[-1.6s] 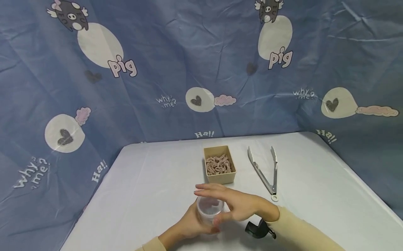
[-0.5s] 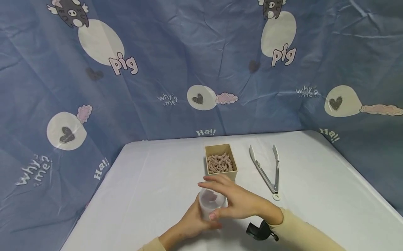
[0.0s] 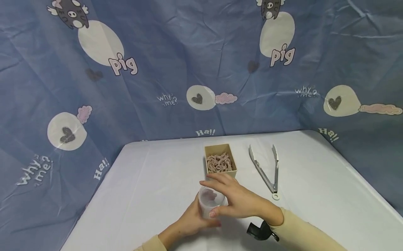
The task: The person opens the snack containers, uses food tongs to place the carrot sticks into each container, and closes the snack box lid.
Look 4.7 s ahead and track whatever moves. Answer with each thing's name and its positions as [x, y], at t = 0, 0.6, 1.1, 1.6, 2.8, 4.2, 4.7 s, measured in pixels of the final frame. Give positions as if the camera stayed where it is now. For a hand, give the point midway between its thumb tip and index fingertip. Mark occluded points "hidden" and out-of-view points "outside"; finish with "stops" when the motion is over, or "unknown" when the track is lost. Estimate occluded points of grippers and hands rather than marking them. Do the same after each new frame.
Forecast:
clear plastic jar: [212, 206] [211, 206] [202, 203] [194, 197] [185, 188] stops
clear round lid: [212, 196] [212, 196] [236, 199] [240, 216] stops
metal tongs with white tips: [267, 172] [267, 172] [267, 172] [267, 172] [264, 166] [235, 162] [245, 149]
left hand: [212, 204] [211, 205] [203, 204] [193, 197] [183, 188] stops
right hand: [201, 199] [199, 201] [224, 202] [235, 205] [269, 170] [235, 164] [243, 148]

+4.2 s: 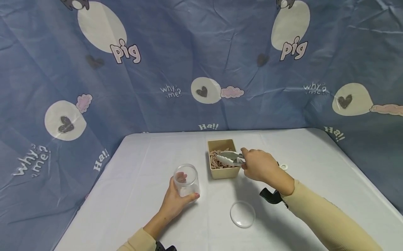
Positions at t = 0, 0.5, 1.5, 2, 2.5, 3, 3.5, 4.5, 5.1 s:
clear plastic jar: [187, 183] [187, 182] [188, 182] [187, 182] [189, 181] [194, 179] [196, 177] [201, 173] [201, 174]
metal tongs with white tips: [242, 160] [252, 146] [250, 153] [255, 148] [251, 154] [259, 150] [262, 145] [240, 151] [236, 156]
beige box of snack sticks: [224, 160] [230, 159] [231, 156] stops
bunch of pinkish-brown snack sticks: hidden hidden hidden hidden [230, 157] [231, 149] [229, 141] [197, 149] [198, 159]
left hand: [186, 183] [186, 183] [186, 183] [187, 183] [189, 182] [190, 179] [191, 177] [196, 171] [196, 172]
right hand: [240, 161] [249, 145] [249, 154] [249, 145] [248, 151] [253, 148] [255, 143] [235, 149] [231, 156]

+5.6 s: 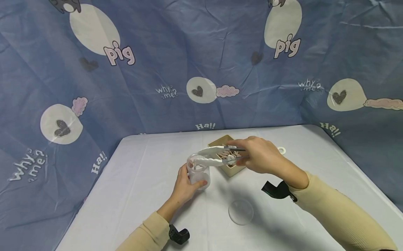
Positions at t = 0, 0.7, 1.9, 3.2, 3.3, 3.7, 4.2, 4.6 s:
metal tongs with white tips: [232, 155] [249, 147] [244, 153] [243, 152] [244, 152] [246, 152] [244, 150] [248, 150]
bunch of pinkish-brown snack sticks: [197, 166] [199, 180] stops
right hand: [228, 154] [244, 143] [238, 151] [239, 152] [240, 150] [241, 149] stops

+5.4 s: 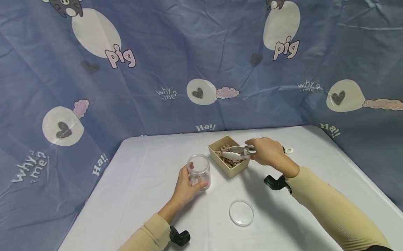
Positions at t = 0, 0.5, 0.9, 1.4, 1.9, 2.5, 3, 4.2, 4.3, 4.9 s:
metal tongs with white tips: [248, 151] [251, 144] [251, 139] [237, 142] [230, 154] [230, 157] [239, 148] [241, 151] [242, 150] [251, 145]
bunch of pinkish-brown snack sticks: [222, 153] [223, 143] [219, 136] [198, 142] [191, 157] [197, 169] hidden hidden hidden hidden
bunch of pinkish-brown snack sticks: hidden hidden hidden hidden hidden hidden hidden [221, 152] [222, 150] [222, 143]
right hand: [244, 150] [247, 143] [248, 137] [235, 139] [225, 151] [226, 155] [234, 146] [239, 151] [240, 150] [244, 143]

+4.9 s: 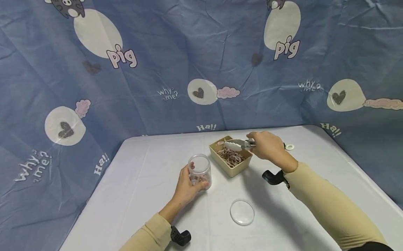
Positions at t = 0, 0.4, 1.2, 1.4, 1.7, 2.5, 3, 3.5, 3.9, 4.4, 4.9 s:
metal tongs with white tips: [251, 145] [254, 139] [239, 144] [234, 148] [230, 154] [232, 154] [250, 145] [244, 152] [244, 151] [249, 147] [253, 140]
bunch of pinkish-brown snack sticks: [223, 143] [222, 137] [200, 143] [195, 147] [191, 158] [200, 177] hidden hidden hidden hidden hidden
bunch of pinkish-brown snack sticks: hidden hidden hidden hidden hidden hidden hidden hidden [225, 151] [225, 145] [222, 136]
right hand: [245, 143] [249, 137] [235, 142] [229, 146] [224, 154] [227, 153] [244, 142] [242, 154] [242, 154] [245, 149] [247, 139]

